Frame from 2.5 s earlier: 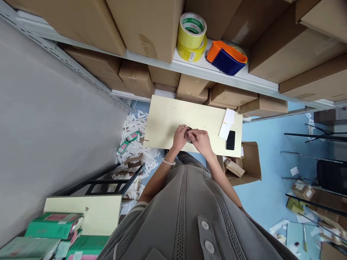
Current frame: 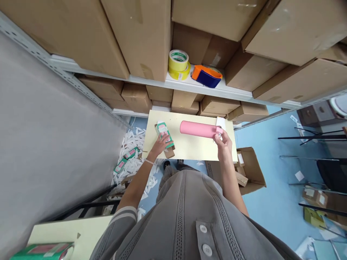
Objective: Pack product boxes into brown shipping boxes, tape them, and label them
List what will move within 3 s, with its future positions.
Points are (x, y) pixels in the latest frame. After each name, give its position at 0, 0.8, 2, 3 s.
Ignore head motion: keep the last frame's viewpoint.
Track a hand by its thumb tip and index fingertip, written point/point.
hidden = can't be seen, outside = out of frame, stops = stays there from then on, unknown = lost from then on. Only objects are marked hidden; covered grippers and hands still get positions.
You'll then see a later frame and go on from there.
pink bottle: (200, 129) (210, 126) (196, 110) (195, 118)
left hand: (166, 146)/(173, 144) (212, 142)/(208, 126) (212, 121)/(199, 111) (201, 122)/(199, 119)
right hand: (215, 135)/(216, 128) (231, 119)/(223, 111) (200, 136)/(209, 119) (204, 128)/(192, 138)

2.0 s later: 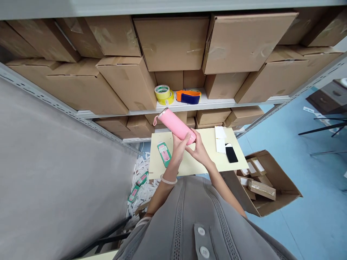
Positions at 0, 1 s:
pink bottle: (177, 126) (180, 132)
left hand: (190, 132)/(181, 126) (183, 134)/(183, 132)
right hand: (185, 147)/(190, 130) (191, 138)/(181, 150)

